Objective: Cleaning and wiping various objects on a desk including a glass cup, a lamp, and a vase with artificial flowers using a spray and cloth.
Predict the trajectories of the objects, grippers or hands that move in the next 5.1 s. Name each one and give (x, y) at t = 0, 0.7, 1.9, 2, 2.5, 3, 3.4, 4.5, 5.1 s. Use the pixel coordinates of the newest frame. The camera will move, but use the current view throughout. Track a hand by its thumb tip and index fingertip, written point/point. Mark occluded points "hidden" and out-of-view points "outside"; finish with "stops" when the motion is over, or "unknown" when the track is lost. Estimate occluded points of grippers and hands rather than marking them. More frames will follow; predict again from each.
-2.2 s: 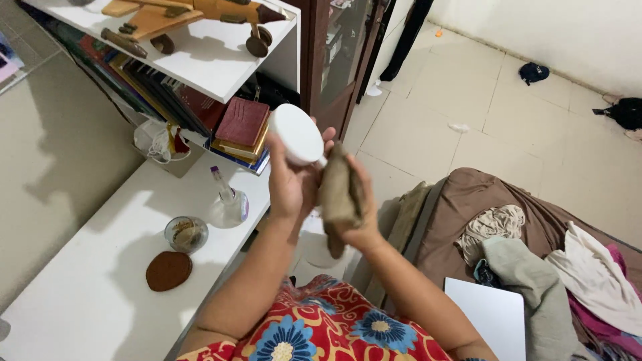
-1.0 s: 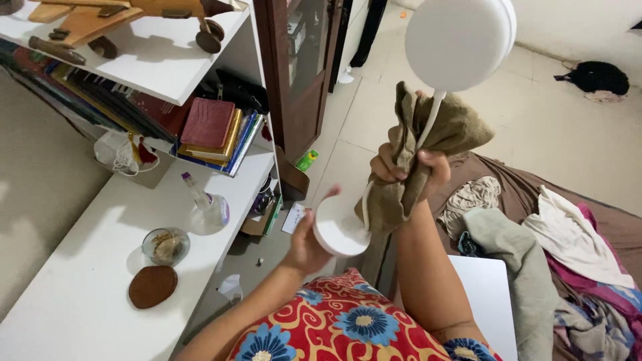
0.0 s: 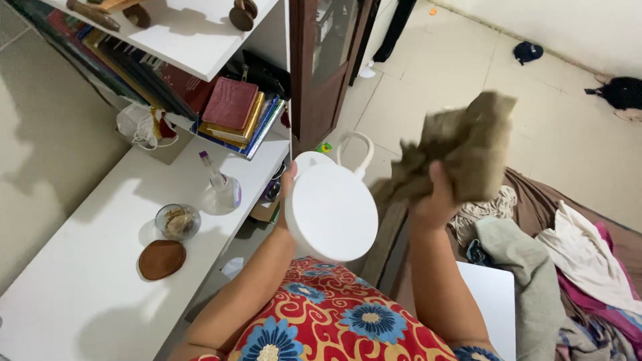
white gooseneck desk lamp: (336, 196) (354, 137) (281, 164) (279, 199) (296, 182) (272, 186) (275, 194) (281, 239) (244, 240)
olive-brown cloth: (461, 150) (288, 190) (313, 260) (287, 180) (353, 189) (314, 204) (313, 221) (268, 199) (270, 223)
left hand: (292, 163)/(334, 165) (272, 174)/(298, 161) (191, 164)/(244, 161) (196, 172)/(242, 166) (199, 177)/(247, 173) (228, 179)/(247, 144) (263, 201)/(283, 159) (287, 216)/(294, 204) (266, 217)/(266, 226)
right hand: (437, 165)/(461, 145) (299, 212)/(284, 166) (292, 219)/(297, 192) (273, 208)/(289, 170) (351, 199)/(365, 174) (308, 234)/(303, 187) (310, 248)/(310, 189) (271, 244)/(275, 183) (259, 243)/(272, 202)

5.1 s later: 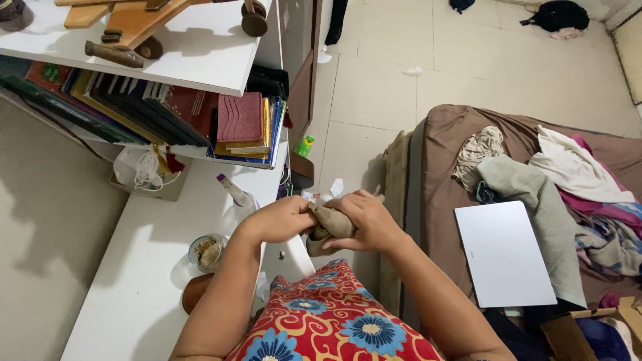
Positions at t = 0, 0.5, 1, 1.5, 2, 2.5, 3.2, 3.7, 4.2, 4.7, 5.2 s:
white gooseneck desk lamp: (301, 251) (311, 262) (306, 262) (395, 179) (429, 171) (431, 192) (275, 249) (215, 258) (249, 233) (260, 204) (273, 224)
olive-brown cloth: (329, 225) (333, 234) (341, 227) (343, 230) (383, 212) (441, 177) (271, 230) (219, 239) (245, 216) (268, 173) (282, 182)
left hand: (316, 221)/(316, 230) (322, 234)/(333, 233) (329, 230)/(332, 232) (333, 223)/(340, 223) (370, 216)/(371, 220) (428, 197)/(432, 212) (306, 254)/(259, 227) (203, 265)/(239, 257) (236, 235)/(265, 237) (262, 219)/(282, 230) (257, 232)/(303, 227)
right hand: (326, 248)/(324, 205) (337, 227)/(341, 209) (348, 215)/(355, 204) (352, 220)/(363, 205) (412, 197)/(410, 189) (443, 155)/(439, 128) (232, 200)/(224, 165) (223, 256)/(182, 202) (246, 225)/(214, 189) (266, 174)/(243, 130) (297, 198)/(247, 167)

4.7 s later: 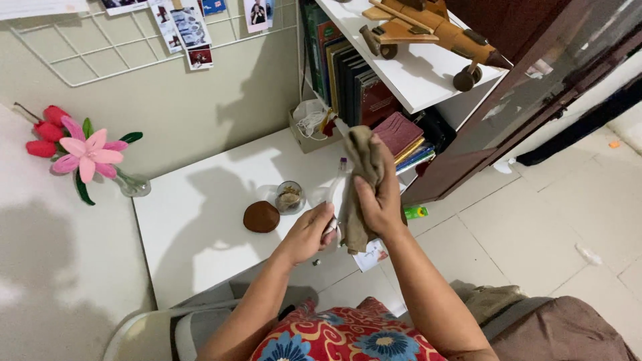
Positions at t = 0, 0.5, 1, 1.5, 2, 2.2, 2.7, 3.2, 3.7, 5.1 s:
white gooseneck desk lamp: (337, 196) (331, 214) (264, 249) (281, 226) (285, 237) (290, 251) (357, 234) (377, 239) (386, 267) (400, 222)
olive-brown cloth: (361, 180) (363, 193) (322, 222) (348, 203) (376, 208) (400, 210) (428, 207) (405, 205) (410, 195) (416, 239)
left hand: (328, 206)/(332, 228) (317, 209)/(346, 241) (309, 194)/(334, 197) (328, 190)/(324, 171) (371, 260)/(365, 221) (371, 247)/(369, 213) (363, 195)/(354, 179) (375, 212)/(382, 165) (374, 198)/(391, 171) (384, 190)/(396, 151)
right hand: (360, 180)/(374, 142) (361, 209)/(353, 165) (325, 249)/(340, 198) (340, 210)/(372, 165) (371, 207)/(356, 185) (402, 223)/(399, 175) (424, 221)/(427, 175) (393, 218)/(414, 186) (405, 207)/(420, 169) (407, 248)/(413, 210)

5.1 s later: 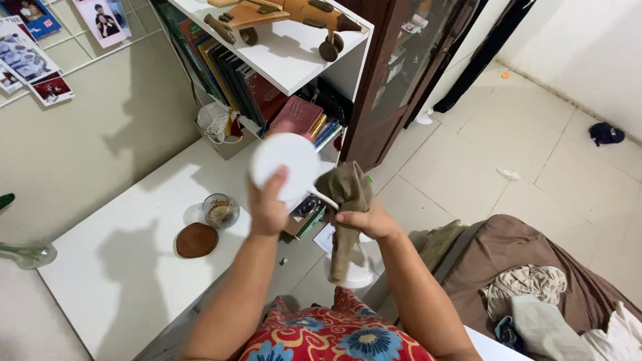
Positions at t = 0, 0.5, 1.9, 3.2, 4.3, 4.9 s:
white gooseneck desk lamp: (321, 196) (376, 152) (356, 153) (353, 170) (374, 205) (410, 190)
olive-brown cloth: (347, 206) (385, 182) (352, 205) (328, 238) (332, 250) (320, 217)
left hand: (284, 171)/(288, 130) (326, 214)/(324, 196) (285, 176)/(321, 165) (283, 175)/(315, 163) (302, 184)/(335, 169) (346, 191)/(355, 164)
right hand: (340, 217)/(338, 179) (373, 185)/(372, 171) (347, 229)/(345, 190) (333, 247)/(324, 211) (344, 259)/(336, 219) (351, 227)/(342, 194)

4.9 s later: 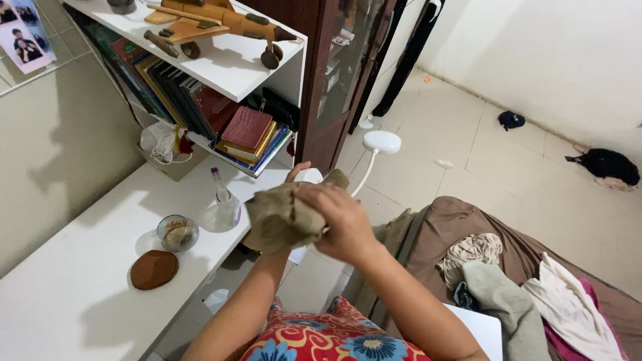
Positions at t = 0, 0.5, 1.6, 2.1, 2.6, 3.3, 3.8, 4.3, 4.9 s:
white gooseneck desk lamp: (361, 183) (326, 214) (291, 225) (278, 190) (279, 215) (318, 211) (336, 228) (338, 248) (280, 205)
olive-brown cloth: (283, 218) (350, 182) (309, 182) (297, 207) (273, 180) (346, 174) (368, 188) (367, 225) (283, 235)
left hand: (304, 193)/(308, 167) (322, 198)/(326, 178) (301, 204)/(303, 182) (286, 192)/(285, 178) (276, 190)/(300, 185) (304, 195)/(328, 190) (330, 222)/(329, 209) (312, 297)/(331, 280) (258, 240)/(249, 213)
right hand: (313, 224)/(301, 191) (336, 197)/(345, 179) (305, 202)/(313, 171) (303, 217)/(316, 195) (288, 207)/(293, 168) (346, 188)/(361, 156) (363, 192)/(366, 168) (382, 210)/(350, 192) (286, 246)/(283, 234)

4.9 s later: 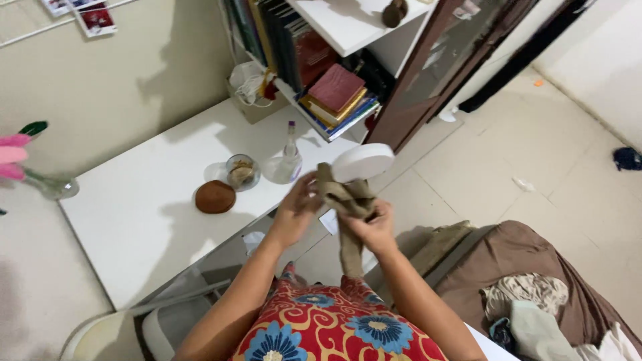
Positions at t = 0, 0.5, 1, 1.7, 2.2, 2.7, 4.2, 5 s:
white gooseneck desk lamp: (353, 175) (271, 166) (187, 146) (150, 189) (148, 202) (169, 191) (89, 190) (89, 190)
olive-brown cloth: (346, 206) (258, 189) (181, 189) (148, 212) (173, 236) (167, 212) (156, 199) (150, 126)
glass vase with artificial flowers: (25, 172) (25, 172) (25, 172) (25, 172) (25, 172) (25, 172) outside outside
left hand: (323, 202)/(322, 174) (262, 217)/(247, 188) (208, 209)/(209, 200) (149, 216)/(149, 214) (158, 213)/(157, 211) (140, 209)/(138, 199) (41, 137)/(28, 130) (107, 88)/(128, 76)
right hand: (346, 217)/(346, 205) (264, 199)/(260, 177) (182, 195)/(175, 177) (150, 218)/(132, 196) (185, 235)/(168, 221) (180, 218)/(166, 198) (155, 201)/(135, 178) (150, 142)/(161, 90)

